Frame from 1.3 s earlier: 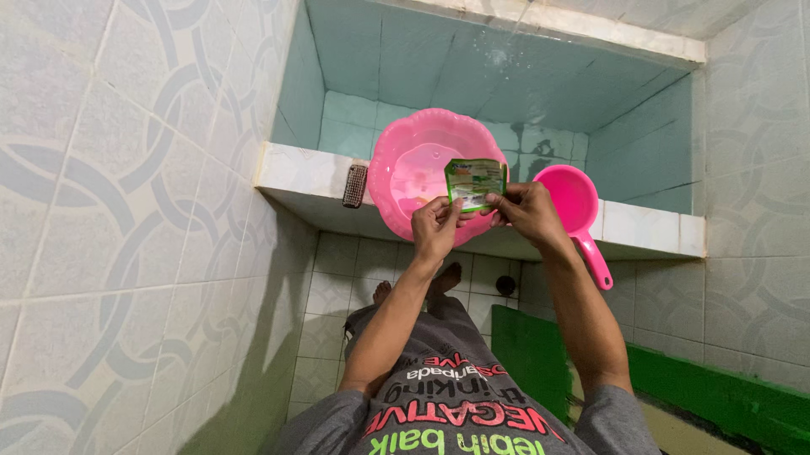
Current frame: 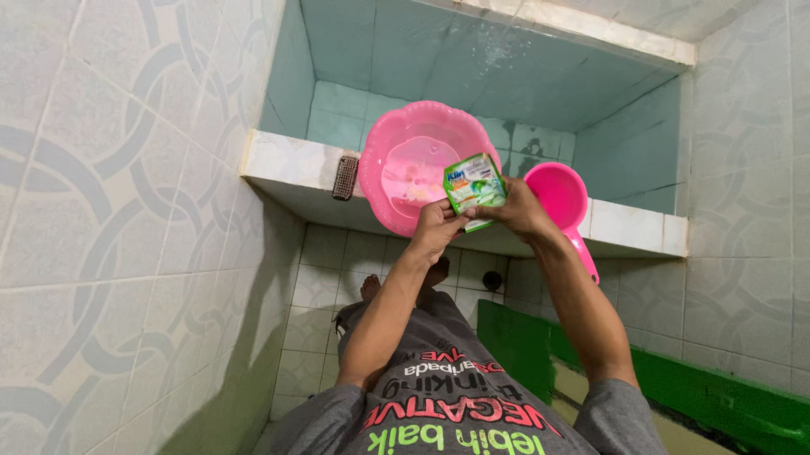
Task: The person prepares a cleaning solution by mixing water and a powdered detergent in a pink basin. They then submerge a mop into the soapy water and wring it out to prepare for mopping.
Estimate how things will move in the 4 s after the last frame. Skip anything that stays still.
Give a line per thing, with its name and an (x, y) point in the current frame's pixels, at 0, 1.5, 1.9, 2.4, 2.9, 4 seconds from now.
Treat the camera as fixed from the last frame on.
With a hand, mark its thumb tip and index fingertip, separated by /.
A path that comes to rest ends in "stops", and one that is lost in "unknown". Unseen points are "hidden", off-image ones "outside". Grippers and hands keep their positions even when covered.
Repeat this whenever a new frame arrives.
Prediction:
green and white detergent sachet: (473, 188) (464, 186) (467, 195) (462, 193) (473, 206) (478, 213)
left hand: (470, 213)/(472, 204) (454, 198)/(458, 206) (459, 202)/(459, 202) (450, 200)/(460, 205) (463, 207)/(464, 204) (461, 194)/(466, 193)
right hand: (469, 213)/(474, 189) (473, 196)/(483, 187) (476, 201)/(484, 192) (466, 190)/(472, 181) (477, 200)/(480, 179) (465, 195)/(471, 179)

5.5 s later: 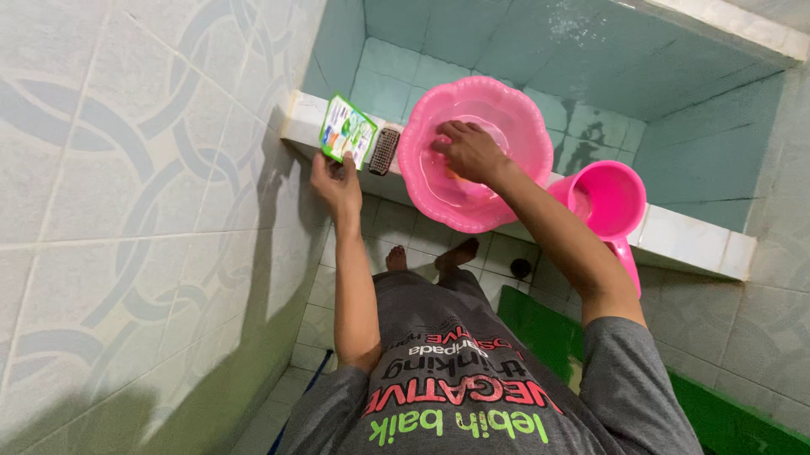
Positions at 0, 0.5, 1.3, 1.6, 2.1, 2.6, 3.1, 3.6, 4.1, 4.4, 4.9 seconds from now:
green and white detergent sachet: (347, 131) (307, 120) (304, 116) (307, 118) (319, 127) stops
left hand: (348, 152)/(338, 147) (315, 140)/(303, 137) (311, 131)/(306, 140) (313, 137)/(300, 150) (335, 142)/(320, 145) (417, 156)/(403, 131) (415, 160)/(405, 131) stops
right hand: (448, 161)/(437, 145) (451, 160)/(450, 150) (445, 183)/(437, 162) (473, 200)/(484, 195) (453, 189)/(450, 180) (450, 159)/(449, 148) (469, 167)/(470, 155) (454, 198)/(447, 193) (443, 178)/(433, 163) (462, 195)/(460, 189) (437, 189)/(437, 184)

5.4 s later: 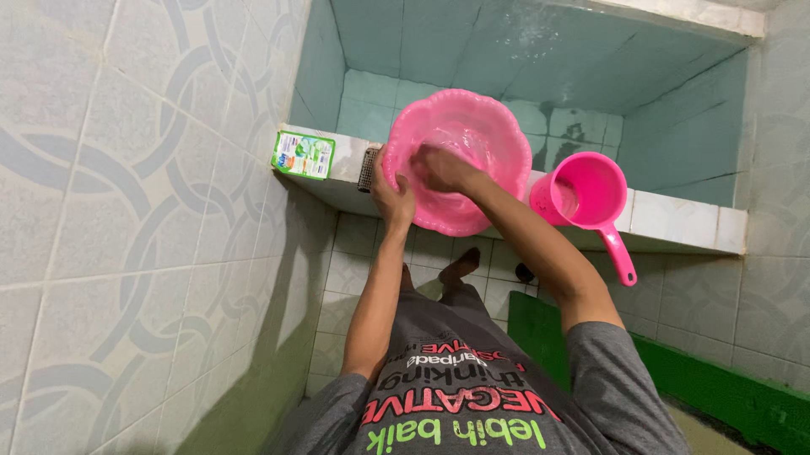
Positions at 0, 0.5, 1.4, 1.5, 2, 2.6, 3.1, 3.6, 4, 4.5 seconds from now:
right hand: (420, 173)/(417, 168) (438, 155)/(437, 143) (439, 173)/(440, 138) (430, 195)/(429, 154) (433, 209)/(422, 184) (466, 173)/(468, 172) (451, 201)/(450, 189) (442, 203)/(445, 200) (463, 195)/(464, 190) (446, 201)/(447, 193)

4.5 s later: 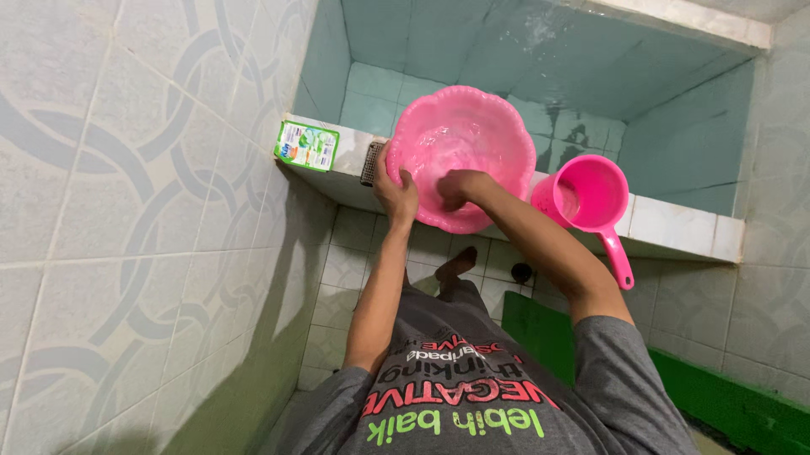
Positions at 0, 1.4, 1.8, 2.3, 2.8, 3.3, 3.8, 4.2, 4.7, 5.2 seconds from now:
right hand: (448, 200)/(449, 192) (420, 184)/(428, 146) (458, 216)/(429, 202) (433, 176)/(424, 160) (431, 198)/(423, 178) (453, 208)/(453, 205) (466, 197)/(469, 195) (462, 166)/(459, 150) (432, 179)/(428, 158) (443, 210)/(441, 200)

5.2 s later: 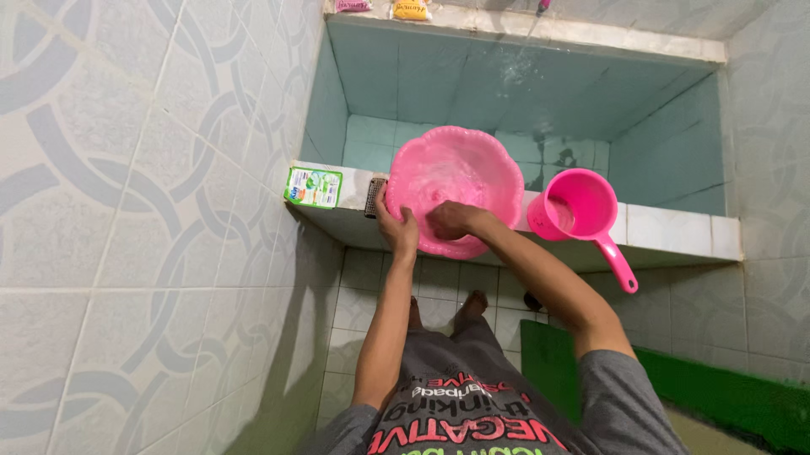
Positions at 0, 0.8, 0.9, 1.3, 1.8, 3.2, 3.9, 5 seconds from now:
string mop with blue handle: hidden hidden hidden hidden hidden (156, 326) (156, 326) (451, 219)
left hand: (404, 208)/(384, 186) (404, 216)/(377, 191) (403, 214)/(376, 190) (404, 208)/(381, 188) (406, 208)/(384, 186) (421, 211)/(403, 186) (406, 173)/(358, 164) (496, 273)/(448, 220)
right hand: (439, 234)/(436, 225) (435, 233)/(426, 213) (443, 236)/(426, 220) (436, 217)/(422, 188) (435, 224)/(429, 219) (524, 189)/(516, 151) (462, 211)/(456, 187) (434, 231)/(439, 210)

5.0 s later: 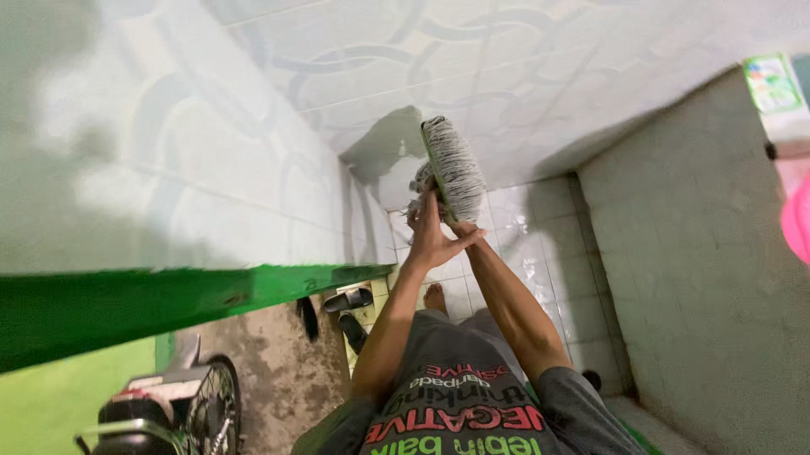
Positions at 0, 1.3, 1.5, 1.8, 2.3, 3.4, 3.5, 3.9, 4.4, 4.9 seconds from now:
string mop with blue handle: (445, 183) (422, 158) (400, 158) (381, 181) (395, 218) (444, 225) (440, 228) (444, 228) (444, 235) (442, 220)
left hand: (484, 234)/(438, 179) (350, 244)/(353, 218) (335, 253)/(335, 225) (340, 299)/(328, 257) (332, 333)/(325, 281) (420, 320)/(450, 256) (415, 316)/(450, 258) (433, 310)/(460, 262) (450, 298)/(456, 277) (458, 283)/(451, 270)
right hand: (430, 196)/(436, 176) (489, 96)/(480, 89) (466, 99)/(464, 94) (431, 154)/(435, 126) (461, 141)/(464, 132) (469, 167)/(467, 158) (464, 170)/(459, 164) (451, 152)/(469, 129) (445, 168)/(460, 143) (459, 137)/(473, 104)

